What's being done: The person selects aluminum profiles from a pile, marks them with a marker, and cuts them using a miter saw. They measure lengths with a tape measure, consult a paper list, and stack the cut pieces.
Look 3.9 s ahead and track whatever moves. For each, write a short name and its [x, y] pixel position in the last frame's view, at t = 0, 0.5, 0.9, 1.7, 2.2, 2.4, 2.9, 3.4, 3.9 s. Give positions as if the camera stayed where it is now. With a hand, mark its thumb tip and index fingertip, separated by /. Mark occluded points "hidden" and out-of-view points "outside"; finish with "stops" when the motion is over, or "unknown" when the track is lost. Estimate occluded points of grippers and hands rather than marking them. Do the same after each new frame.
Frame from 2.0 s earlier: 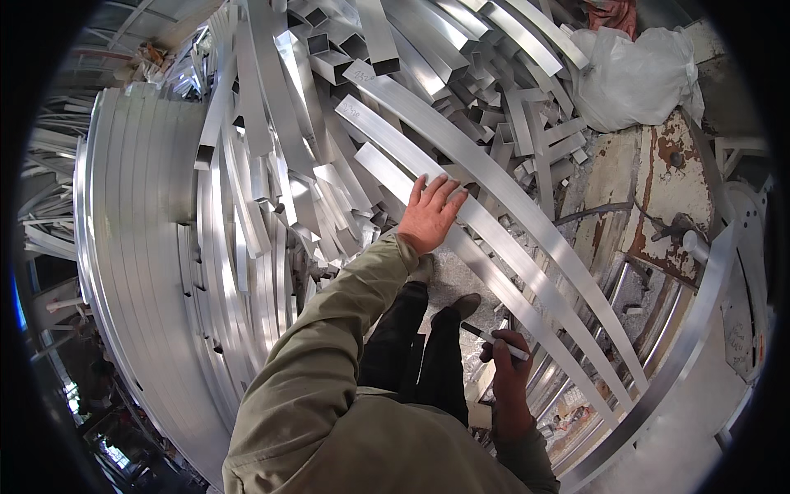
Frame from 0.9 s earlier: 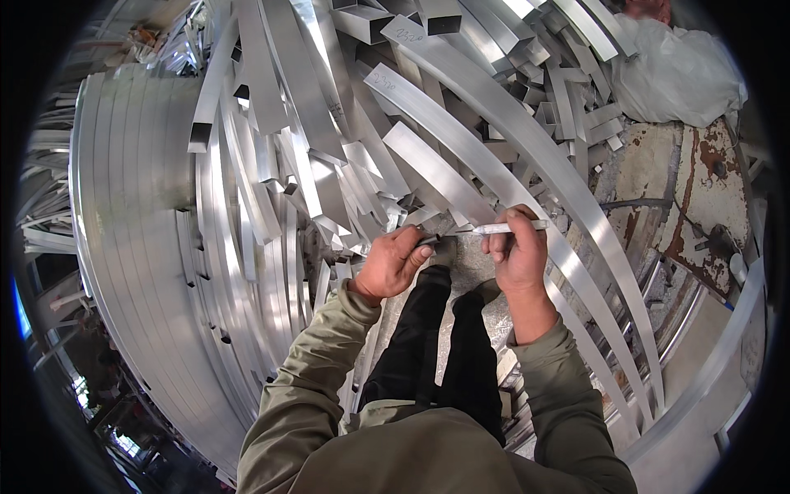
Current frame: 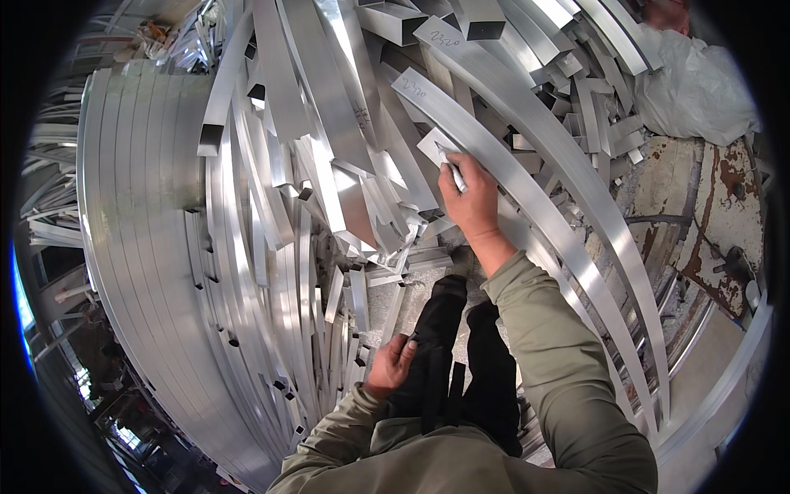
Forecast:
white marker pen: [454, 173] [460, 175] [461, 180] [480, 220] [678, 368] hidden hidden hidden hidden
black marker cap: [411, 337] [411, 336] [412, 335] [419, 333] [432, 308] [433, 314] [411, 320] [415, 315] [417, 313]
left hand: [414, 343]/[407, 352] [415, 342]/[406, 351] [416, 341]/[407, 350] [420, 338]/[415, 346] [436, 317]/[426, 324] [434, 322]/[424, 329] [414, 326]/[404, 331] stops
right hand: [445, 167]/[449, 157] [449, 168]/[457, 162] [452, 176]/[458, 170] [472, 215]/[474, 210] [672, 368]/[683, 359] unknown

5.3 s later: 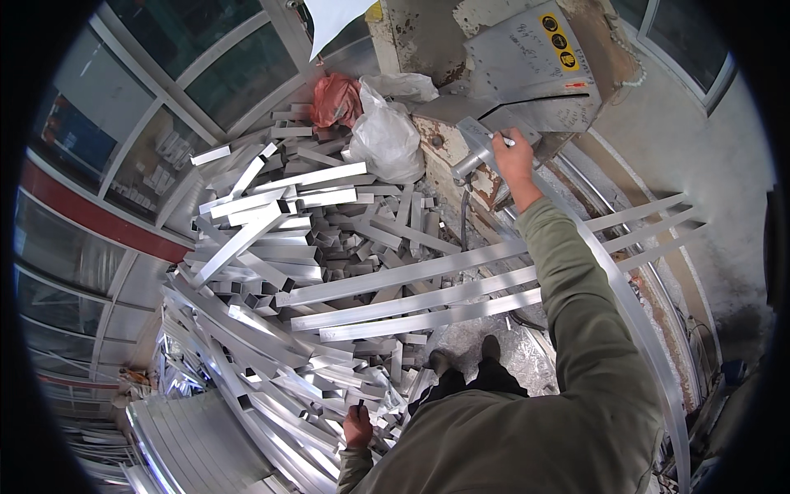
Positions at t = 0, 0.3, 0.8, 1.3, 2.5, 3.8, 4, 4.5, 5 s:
white marker pen: [504, 140] [507, 140] [514, 140] [513, 144] hidden hidden hidden hidden outside
black marker cap: [360, 404] [365, 424] [359, 411] [360, 413] [245, 220] [285, 20] [278, 23] [276, 59] [297, 138]
left hand: [365, 409]/[363, 410] [369, 425]/[368, 428] [363, 414]/[365, 420] [363, 413]/[365, 419] [277, 218]/[307, 192] [291, 30]/[329, 13] [282, 32]/[323, 15] [290, 69]/[315, 46] [334, 152]/[339, 101]

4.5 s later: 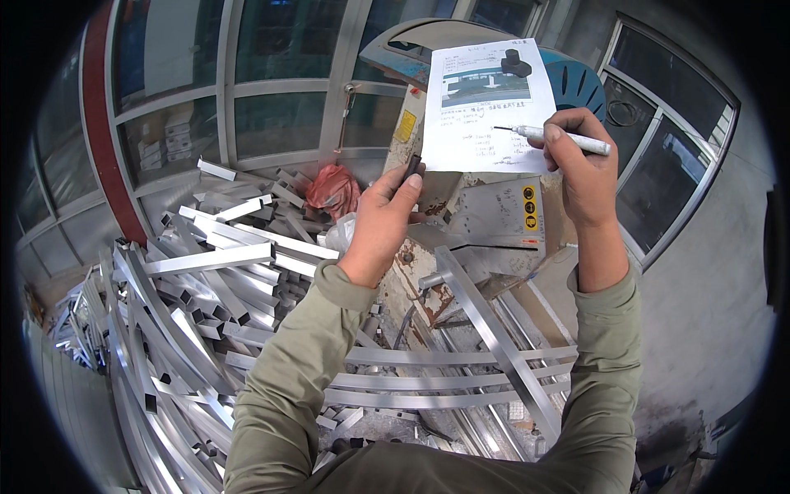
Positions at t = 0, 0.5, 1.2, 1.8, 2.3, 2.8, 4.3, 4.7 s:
white marker pen: [558, 137] [518, 200] [495, 412] outside outside stops
black marker cap: [412, 165] [429, 213] [466, 409] outside outside outside stops
cut aluminum profile: [441, 358] [441, 358] [441, 358] [441, 358] [441, 358] [441, 358] [441, 358] [519, 352]
cut aluminum profile: [543, 408] [543, 408] [543, 408] [576, 474] [582, 492] [552, 493] [498, 400] [505, 400]
left hand: [419, 176]/[421, 167] [433, 226]/[435, 205] [460, 414]/[466, 404] [517, 410]/[542, 396] [524, 414]/[544, 401] [414, 388]/[437, 372] [421, 392]/[431, 371] [447, 370]/[446, 356]
right hand: [549, 129]/[544, 130] [505, 191]/[503, 193] [494, 405]/[490, 410] outside outside outside/[563, 489] [516, 392]/[504, 401] [514, 395]/[505, 403]

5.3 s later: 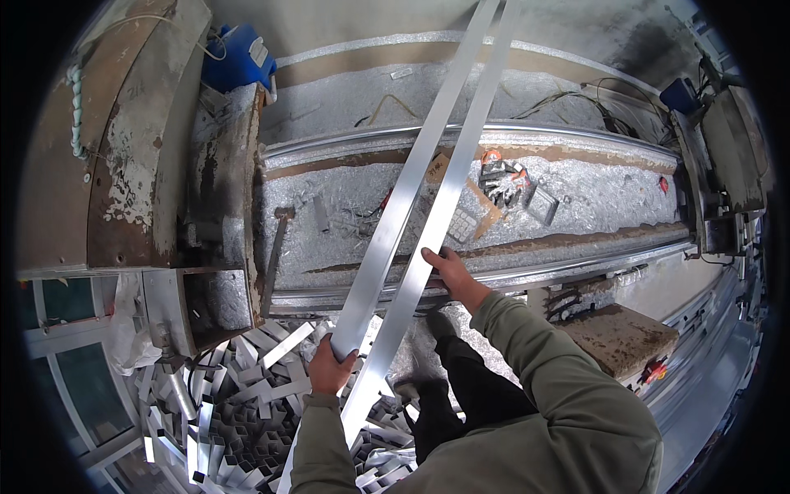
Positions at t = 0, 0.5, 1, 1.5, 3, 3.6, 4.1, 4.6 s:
cut aluminum profile: [394, 222] [437, 195] [443, 161] [449, 230] [425, 79] stops
cut aluminum profile: [432, 241] [422, 209] [415, 170] [435, 95] stops
left hand: [355, 354]/[330, 335] [371, 355]/[345, 333] [346, 332]/[339, 331] [335, 335]/[314, 314] [691, 376]/[698, 358] [731, 297]/[731, 283] [742, 235]/[737, 225] [743, 234]/[741, 226]
right hand: [424, 250]/[426, 251] [417, 249]/[418, 245] [407, 265]/[410, 265] [514, 432]/[512, 422] [670, 444]/[670, 433] [716, 387]/[713, 383] [732, 328]/[728, 325] [719, 287]/[713, 288]

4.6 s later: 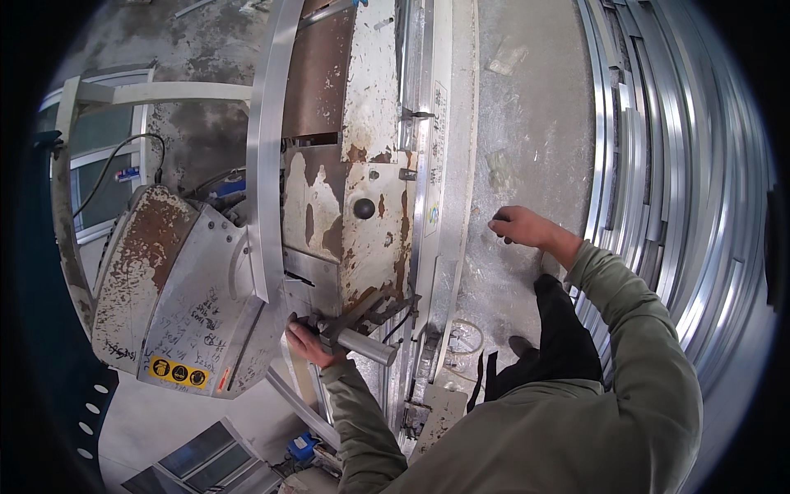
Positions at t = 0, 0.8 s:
right hand: [490, 223]/[495, 228] [456, 142]/[467, 142]

